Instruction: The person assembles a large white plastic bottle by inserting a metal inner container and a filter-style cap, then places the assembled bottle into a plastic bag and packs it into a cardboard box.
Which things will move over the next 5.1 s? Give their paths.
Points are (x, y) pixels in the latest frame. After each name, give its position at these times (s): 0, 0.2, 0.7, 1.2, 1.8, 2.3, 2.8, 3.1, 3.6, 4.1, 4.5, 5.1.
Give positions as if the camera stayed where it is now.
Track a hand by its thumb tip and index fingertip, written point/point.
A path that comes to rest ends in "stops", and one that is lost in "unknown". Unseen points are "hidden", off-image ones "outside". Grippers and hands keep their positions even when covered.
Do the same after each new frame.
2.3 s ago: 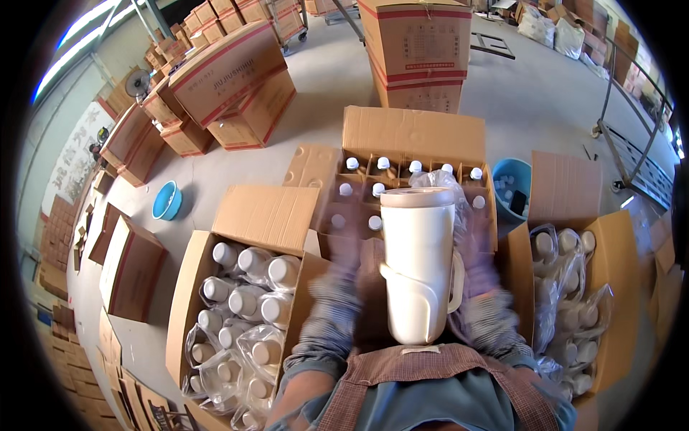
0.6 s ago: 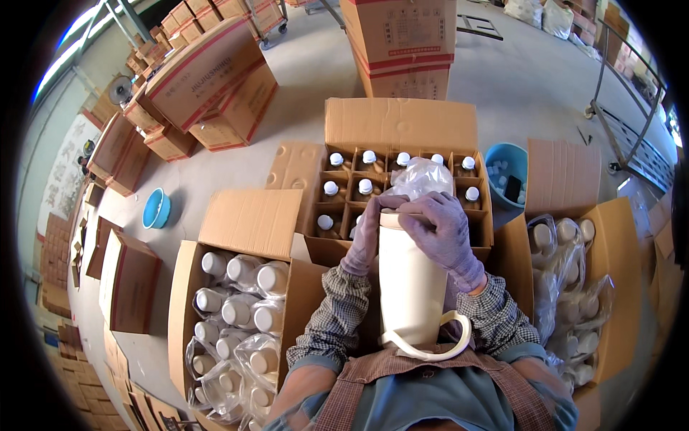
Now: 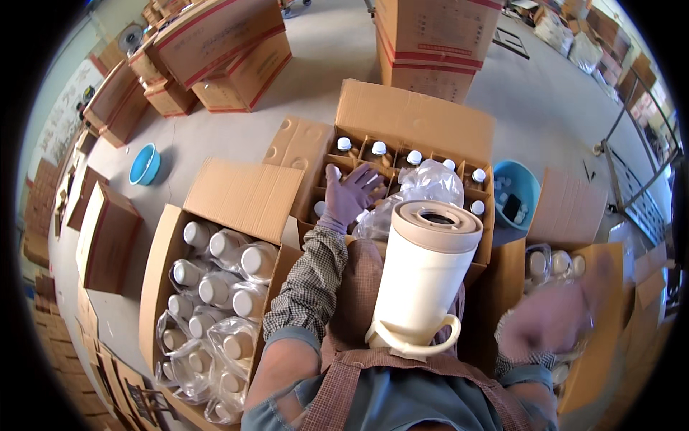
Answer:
large white plastic bottle: (422, 286) (407, 286) (418, 283) (426, 271) (408, 300) (404, 293) (412, 293) (407, 292) (407, 292) (409, 294) (408, 319) (401, 291)
beige threaded cap: (436, 223) (416, 217) (419, 211) (423, 213) (424, 220) (411, 214) (434, 214) (420, 208) (420, 208) (415, 208) (406, 239) (397, 218)
clear plastic bag: (422, 187) (429, 187) (459, 193) stops
left hand: (330, 165)/(372, 166) (395, 186)/(430, 181) (402, 175)/(451, 183) (397, 184)/(426, 196) (391, 200)/(399, 185) (366, 193)/(401, 193) (397, 215)/(393, 184) (288, 216)/(310, 196) (318, 212)/(326, 184) (374, 180)/(408, 179) (401, 285)/(399, 242) (331, 163)/(358, 158)
right hand: (479, 268)/(495, 232) (425, 266)/(425, 227) (406, 226)/(413, 210) (415, 231)/(421, 219) (454, 205)/(433, 194) (449, 214)/(445, 191) (447, 219)/(439, 200) (514, 222)/(495, 207) (519, 227)/(512, 209) (440, 217)/(439, 200) (446, 200)/(410, 218) (404, 213)/(403, 208)

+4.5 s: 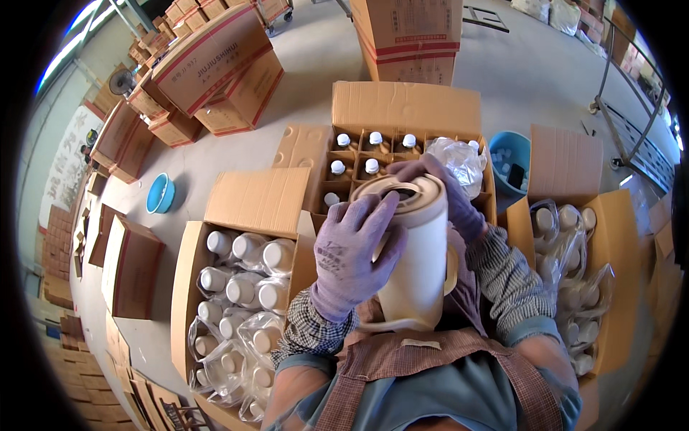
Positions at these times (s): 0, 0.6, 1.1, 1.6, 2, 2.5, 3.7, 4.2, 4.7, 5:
large white plastic bottle: (415, 269) (407, 250) (414, 238) (408, 237) (414, 246) (414, 237) (408, 248) (419, 246) (423, 246) (427, 239)
beige threaded cap: (402, 197) (394, 185) (406, 193) (407, 175) (406, 191) (408, 186) (400, 187) (413, 194) (415, 193) (425, 189)
left hand: (399, 231)/(389, 191) (328, 144)/(351, 137) (383, 163)/(403, 182) (385, 158)/(403, 152) (394, 155)/(408, 182) (401, 154)/(414, 163) (402, 166)/(418, 165) (411, 156)/(418, 179) (418, 162)/(423, 179) (424, 156)/(429, 170)
right hand: (429, 157)/(403, 180) (397, 176)/(397, 174) (414, 178)/(409, 176) (404, 188)/(398, 163) (399, 192)/(413, 180) (416, 183)/(406, 170) (393, 194)/(402, 170) (422, 197)/(421, 171) (421, 192)/(429, 182) (439, 183)/(430, 168)

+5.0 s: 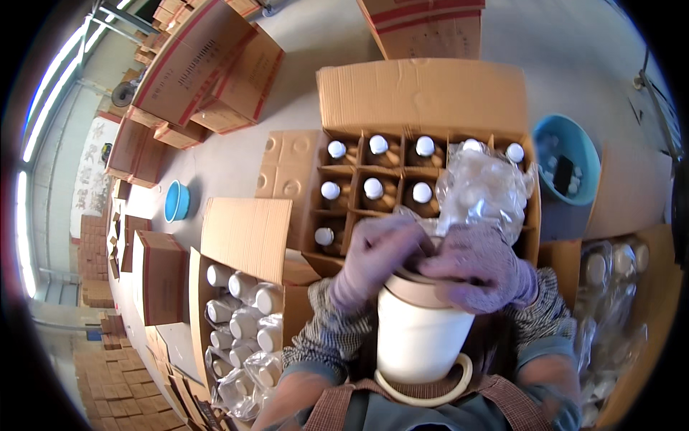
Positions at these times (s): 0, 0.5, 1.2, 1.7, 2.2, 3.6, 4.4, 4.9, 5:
large white plastic bottle: (422, 339) (417, 348) (409, 359) (423, 350) (416, 352) (403, 350) (420, 345) (412, 342) (412, 342)
beige threaded cap: (422, 284) (410, 279) (402, 281) (425, 285) (413, 281) (411, 274) (421, 269) (444, 260) (416, 266)
left hand: (421, 239)/(433, 253) (420, 247)/(430, 262) (388, 268)/(434, 255) (413, 240)/(426, 267) (412, 238)/(422, 266) (395, 252)/(420, 269) (386, 219)/(413, 239) (406, 230)/(417, 235) (389, 250)/(399, 232)
right hand: (440, 296)/(427, 269) (414, 317)/(428, 278) (389, 325)/(401, 275) (452, 313)/(435, 277) (422, 328)/(427, 283) (382, 332)/(409, 273) (443, 315)/(421, 256) (487, 247)/(444, 236) (485, 217)/(439, 232)

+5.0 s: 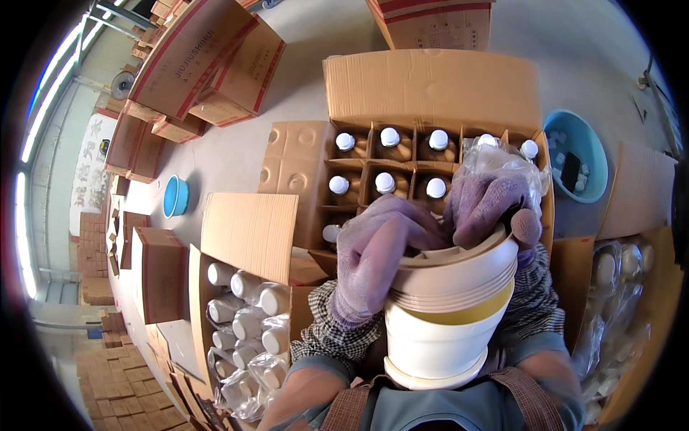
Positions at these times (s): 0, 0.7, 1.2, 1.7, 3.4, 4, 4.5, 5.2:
beige threaded cap: (452, 270) (269, 374) (247, 257) (280, 193) (403, 217) (409, 200) (412, 232) (425, 259)
shiny metal inner container: (384, 238) (384, 238) (367, 246) (295, 277) (439, 338) stops
left hand: (422, 252)/(432, 231) (308, 390)/(325, 360) (265, 265)/(305, 244) (318, 185)/(364, 154) (389, 243)/(378, 204) (384, 258)/(375, 187) (370, 265)/(380, 200) (377, 332)/(377, 213)
right hand: (529, 220)/(476, 234) (379, 224)/(384, 198) (381, 232)/(380, 205) (415, 354)/(349, 322) (433, 250)/(419, 185) (441, 215)/(443, 155) (440, 249)/(441, 178) (577, 228)/(510, 214)

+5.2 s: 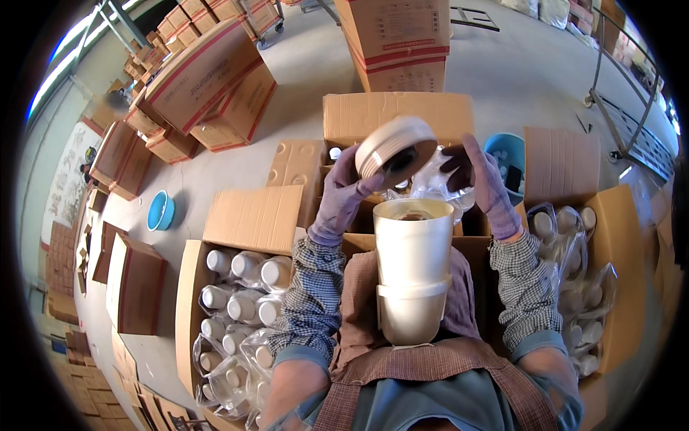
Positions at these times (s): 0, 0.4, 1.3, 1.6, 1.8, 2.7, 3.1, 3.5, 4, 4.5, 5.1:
large white plastic bottle: (412, 276) (412, 276) (412, 276) (412, 276) (400, 274) (404, 272) (400, 267) (407, 265) (409, 271) (409, 271) (413, 284)
beige threaded cap: (396, 152) (411, 201) (411, 197) (406, 198) (390, 203) (397, 202) (392, 201) (404, 197) (408, 200) (408, 200) (413, 219)
left hand: (380, 183)/(373, 144) (384, 215)/(397, 181) (359, 180)/(382, 169) (353, 182)/(382, 171) (350, 182)/(377, 178) (366, 182)/(389, 178) (368, 180)/(385, 177) (379, 180)/(388, 169) (366, 181)/(380, 167) (374, 170)/(395, 165) (376, 194)/(404, 177)
right hand: (461, 136)/(435, 151) (446, 203)/(422, 183) (437, 190)/(428, 168) (443, 190)/(427, 170) (429, 209)/(417, 180) (432, 202)/(414, 181) (443, 196)/(416, 184) (448, 191)/(428, 175) (439, 172)/(421, 165) (442, 166)/(418, 167) (417, 212)/(407, 204)

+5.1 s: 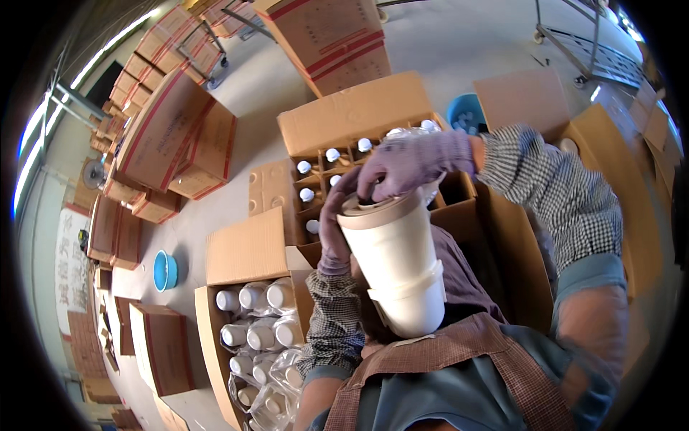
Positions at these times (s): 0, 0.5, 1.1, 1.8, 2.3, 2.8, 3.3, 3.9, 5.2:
large white plastic bottle: (398, 269) (399, 289) (398, 276) (406, 262) (406, 262) (406, 262) (406, 262) (406, 262) (576, 250)
beige threaded cap: (378, 208) (385, 235) (380, 218) (390, 201) (390, 201) (390, 201) (390, 201) (390, 201) hidden
clear plastic bag: (415, 138) (415, 138) (415, 138) (351, 137) (359, 128) (371, 132) (396, 165) (393, 212) (585, 243)
left hand: (335, 195)/(360, 171) (329, 220)/(343, 199) (331, 188)/(362, 181) (327, 132)/(331, 135) (320, 133)/(323, 122) (335, 148)/(324, 146) (346, 208)/(350, 200) (378, 322)/(379, 319) (649, 186)/(639, 192)
right hand: (378, 200)/(369, 195) (368, 227)/(377, 221) (363, 214)/(363, 205) (350, 152)/(365, 128) (373, 105)/(373, 112) (390, 140)/(391, 141) (445, 179)/(434, 166) (451, 285)/(444, 280) (549, 234)/(546, 221)

